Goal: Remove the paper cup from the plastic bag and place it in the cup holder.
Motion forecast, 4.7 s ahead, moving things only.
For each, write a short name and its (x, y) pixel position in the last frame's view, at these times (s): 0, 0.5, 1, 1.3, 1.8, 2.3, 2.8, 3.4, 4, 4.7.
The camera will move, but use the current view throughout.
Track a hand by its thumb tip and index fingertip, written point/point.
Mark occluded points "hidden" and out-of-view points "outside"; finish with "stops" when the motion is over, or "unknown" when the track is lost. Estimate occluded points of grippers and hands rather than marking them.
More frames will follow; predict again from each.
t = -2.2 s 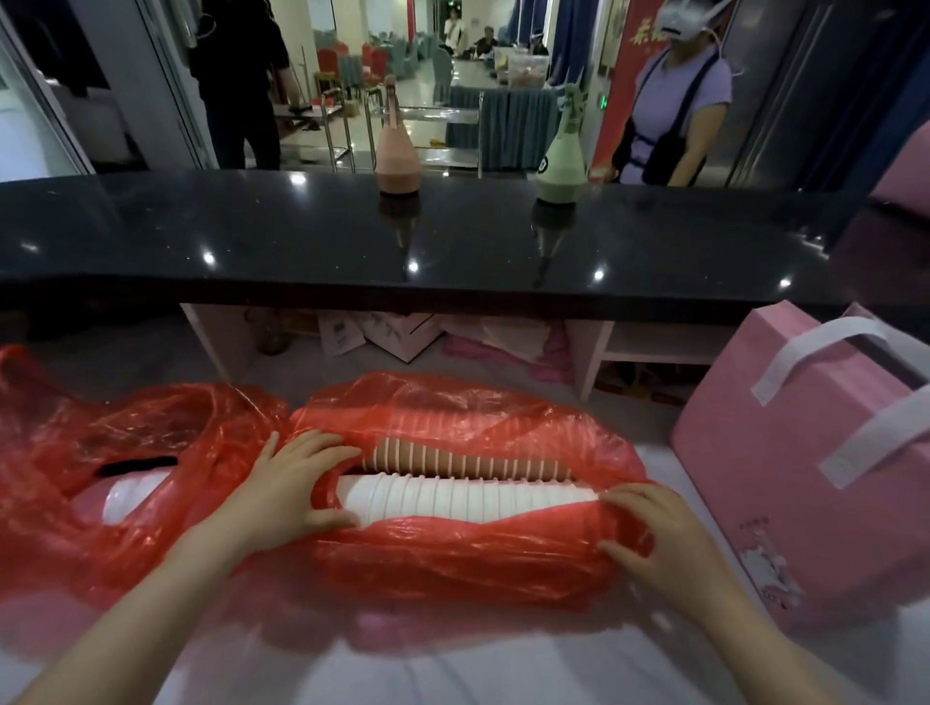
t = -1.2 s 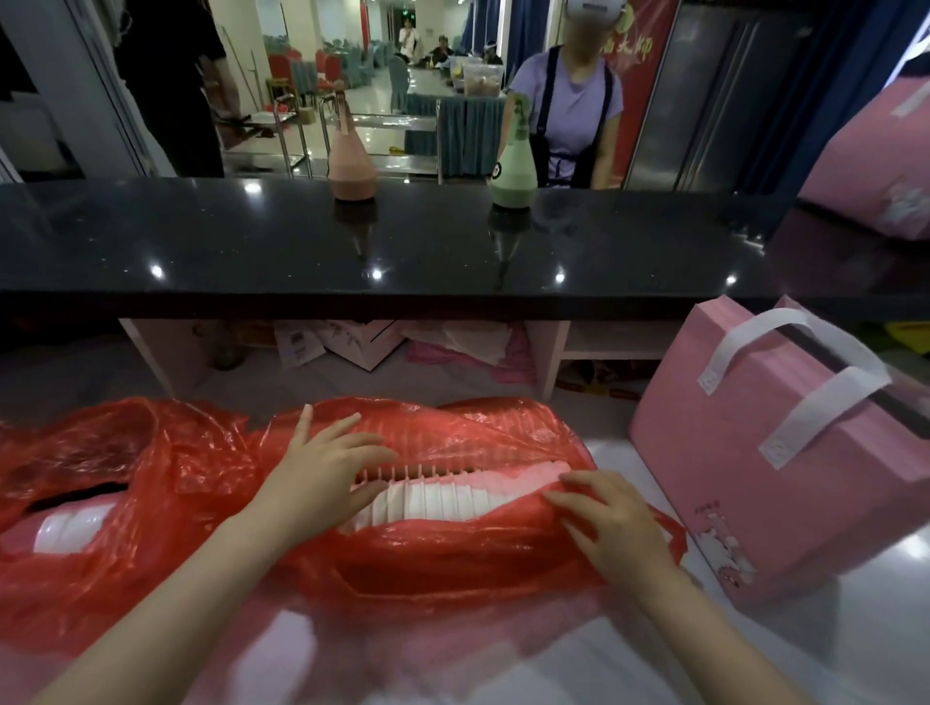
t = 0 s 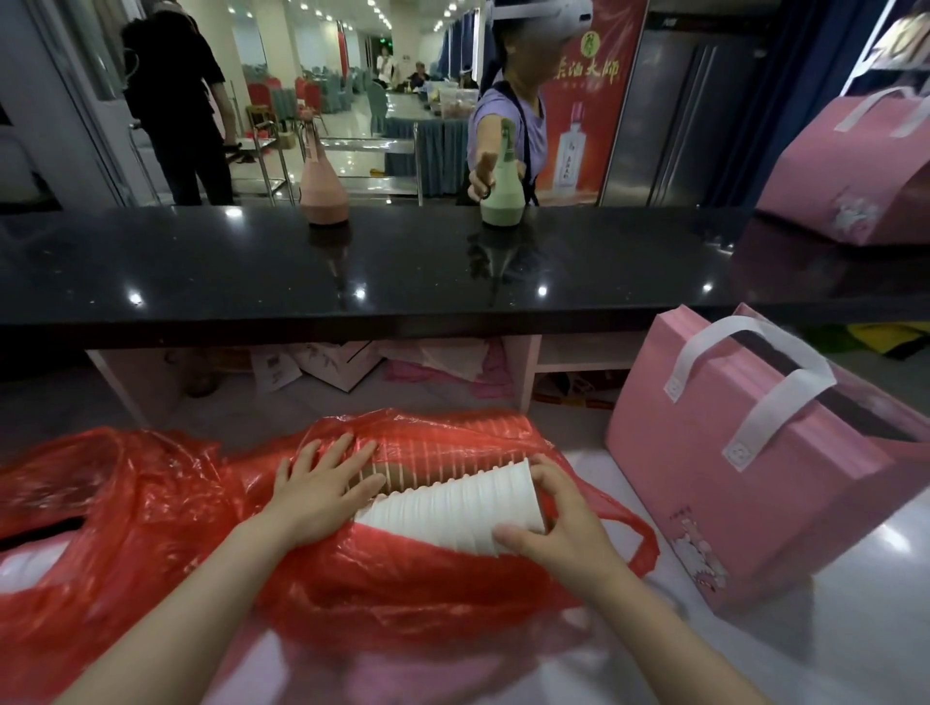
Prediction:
red plastic bag: (429, 570) (410, 560) (412, 547) (409, 554) (409, 554) (409, 554) hidden hidden hidden hidden
stack of white paper cups: (448, 513) (460, 498) (496, 483) (497, 468) (384, 467) outside hidden hidden hidden hidden
left hand: (377, 475)/(371, 438) (326, 461)/(332, 437) (288, 477)/(301, 417) (328, 426)/(338, 403) (196, 461)/(213, 421) unknown
right hand: (492, 532)/(509, 481) (559, 486)/(574, 473) (653, 490)/(663, 485) (654, 510)/(662, 487) (571, 496)/(550, 450) outside unknown

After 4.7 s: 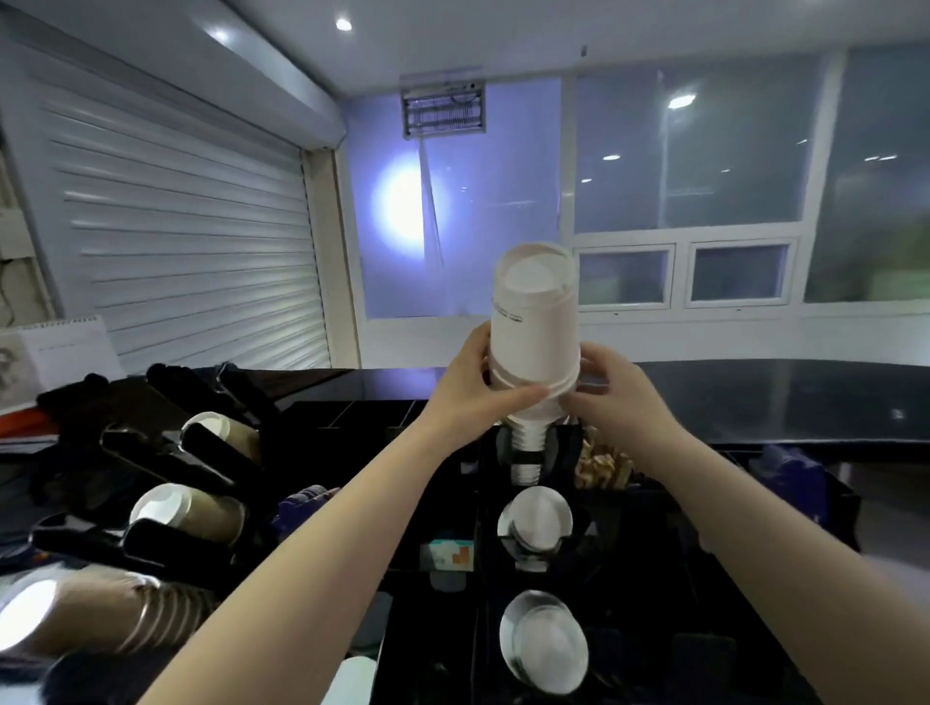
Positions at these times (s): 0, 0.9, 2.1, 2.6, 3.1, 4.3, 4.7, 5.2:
stack of white paper cups: (533, 349) (539, 330) (530, 371) (530, 371) (530, 371) (529, 343) (539, 357) (543, 367)
short stack of white paper cups: hidden hidden (552, 467) (538, 496) stops
left hand: (543, 390)/(512, 333) (537, 387)/(523, 329) (488, 504)/(483, 433) (445, 483)/(452, 434) (500, 450)/(482, 387) (521, 360)/(532, 366) (530, 379)/(524, 349) (532, 411)/(506, 365)
right hand: (555, 399)/(549, 360) (530, 388)/(560, 311) (543, 486)/(573, 411) (535, 532)/(549, 453) (551, 425)/(586, 369) (509, 411)/(539, 362) (524, 388)/(555, 341) (524, 424)/(557, 376)

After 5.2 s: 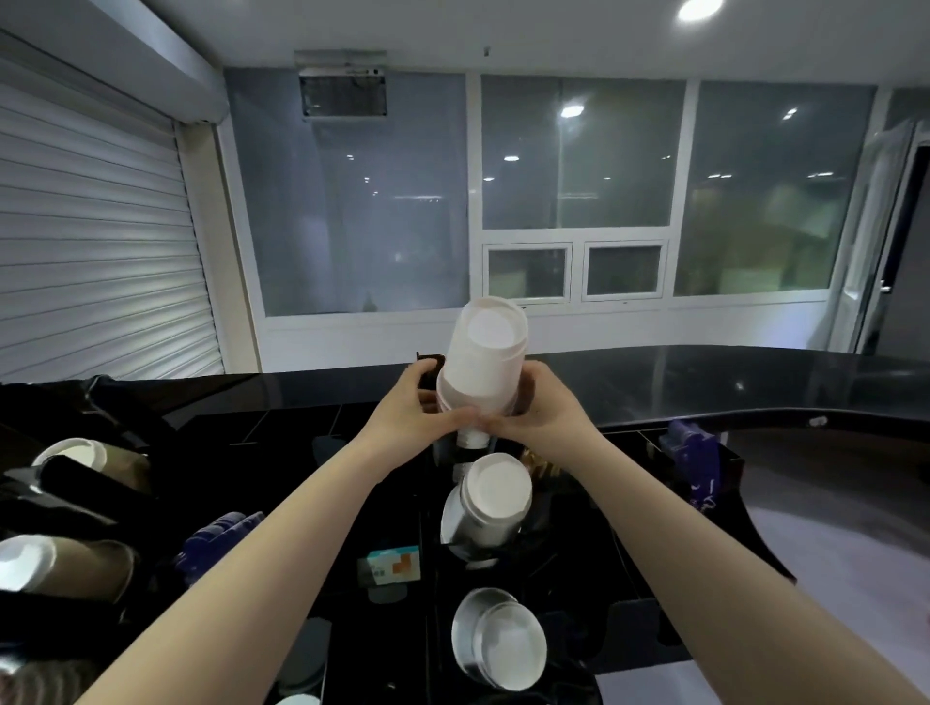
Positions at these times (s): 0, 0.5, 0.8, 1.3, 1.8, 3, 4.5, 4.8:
stack of white paper cups: (484, 363) (479, 362) (482, 349) (471, 370) (455, 402) (455, 402) (473, 391) (478, 386)
short stack of white paper cups: hidden hidden hidden (486, 359) (537, 526) (504, 633) stops
left hand: (478, 410)/(445, 363) (470, 419)/(453, 364) (473, 399)/(457, 347) (463, 446)/(448, 358) (460, 625)/(446, 501) (372, 567)/(380, 519) (446, 390)/(451, 427) (449, 383)/(453, 430)
right hand: (471, 423)/(498, 372) (482, 443)/(496, 393) (483, 428)/(477, 381) (486, 427)/(510, 328) (555, 619)/(564, 466) (552, 525)/(544, 487) (508, 414)/(505, 416) (506, 404)/(494, 407)

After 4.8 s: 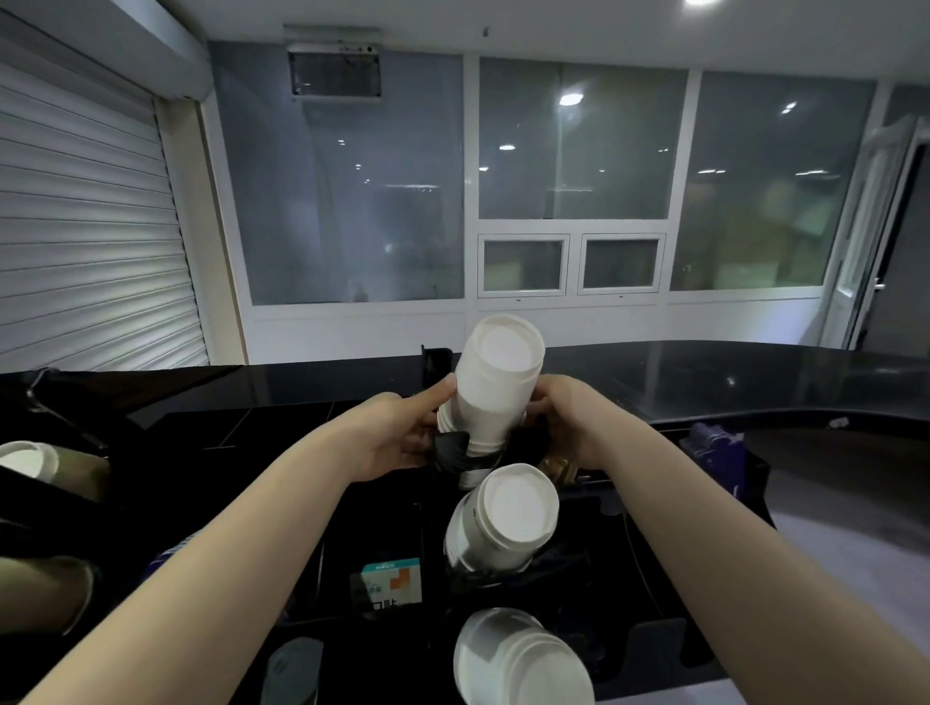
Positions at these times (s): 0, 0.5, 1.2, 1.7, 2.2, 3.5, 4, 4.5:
stack of white paper cups: (493, 385) (477, 422) (477, 422) (477, 422) (477, 422) hidden hidden hidden
short stack of white paper cups: hidden (539, 328) outside hidden outside hidden hidden hidden
left hand: (460, 381)/(461, 433) (480, 328)/(475, 363) (427, 621)/(465, 662) outside outside outside unknown
right hand: (522, 405)/(508, 408) (566, 349)/(555, 345) outside/(622, 574) outside outside unknown

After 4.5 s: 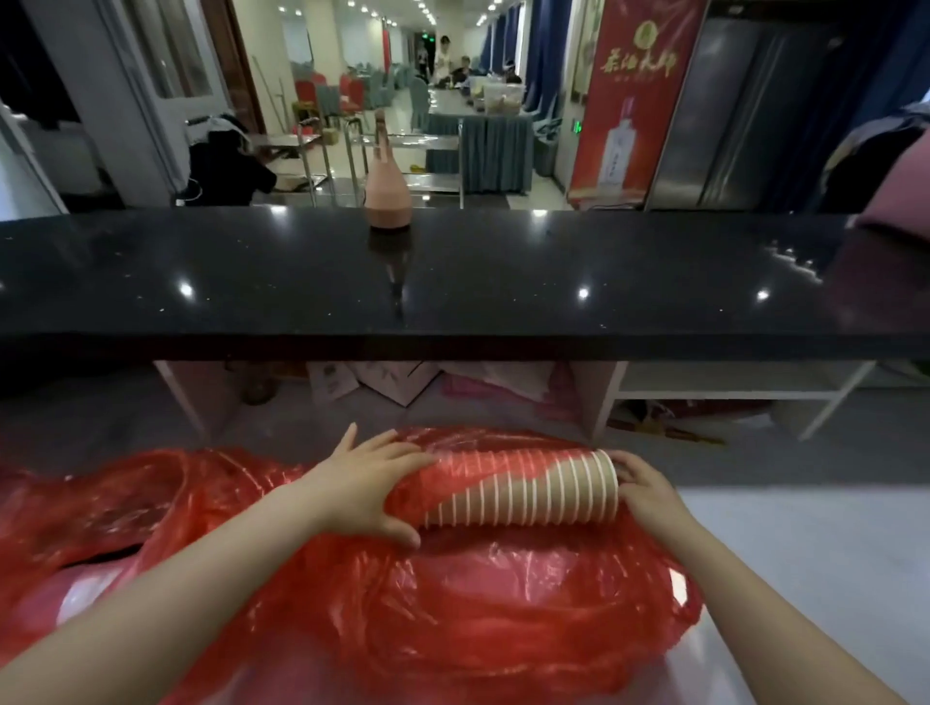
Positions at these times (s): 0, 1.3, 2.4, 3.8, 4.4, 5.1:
red plastic bag: (509, 581) (485, 567) (548, 558) hidden hidden hidden
stack of brown paper cups: (509, 488) (517, 488) (615, 447) hidden hidden hidden
left hand: (419, 539)/(438, 448) (404, 434)/(411, 441) (451, 370)/(455, 373) unknown
right hand: (617, 495)/(594, 461) (598, 501)/(606, 472) (794, 524)/(779, 488) unknown

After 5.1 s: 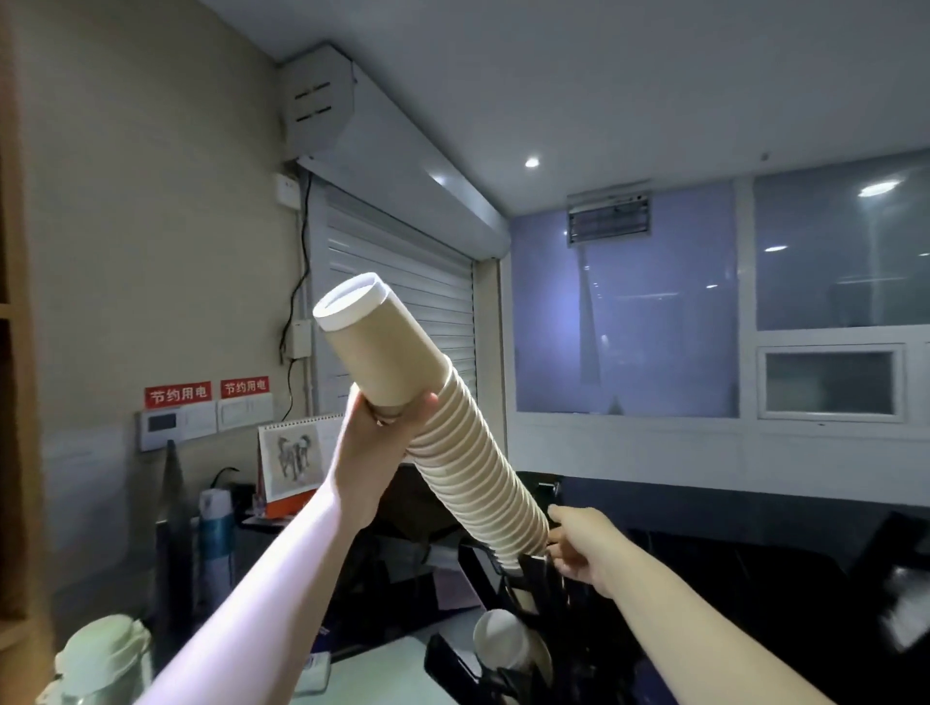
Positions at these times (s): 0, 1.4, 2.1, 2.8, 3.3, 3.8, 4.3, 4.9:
stack of brown paper cups: (436, 422) (492, 462) (492, 452) (489, 487) (489, 487) (489, 487) (489, 487) (498, 494)
short stack of brown paper cups: hidden hidden hidden (429, 383) (469, 519) (493, 575) (495, 612) (498, 622)
left hand: (441, 399)/(409, 373) (510, 531)/(481, 454) (505, 515)/(488, 440) (457, 510)/(442, 436) (452, 627)/(460, 515) (448, 608)/(451, 562) (430, 606)/(439, 578) (482, 570)/(484, 515)
right hand: (549, 515)/(544, 529) (514, 527)/(512, 471) (513, 521)/(508, 494) (463, 485)/(489, 414) (413, 514)/(445, 411) (455, 570)/(476, 487) (451, 625)/(474, 550) (482, 558)/(510, 515)

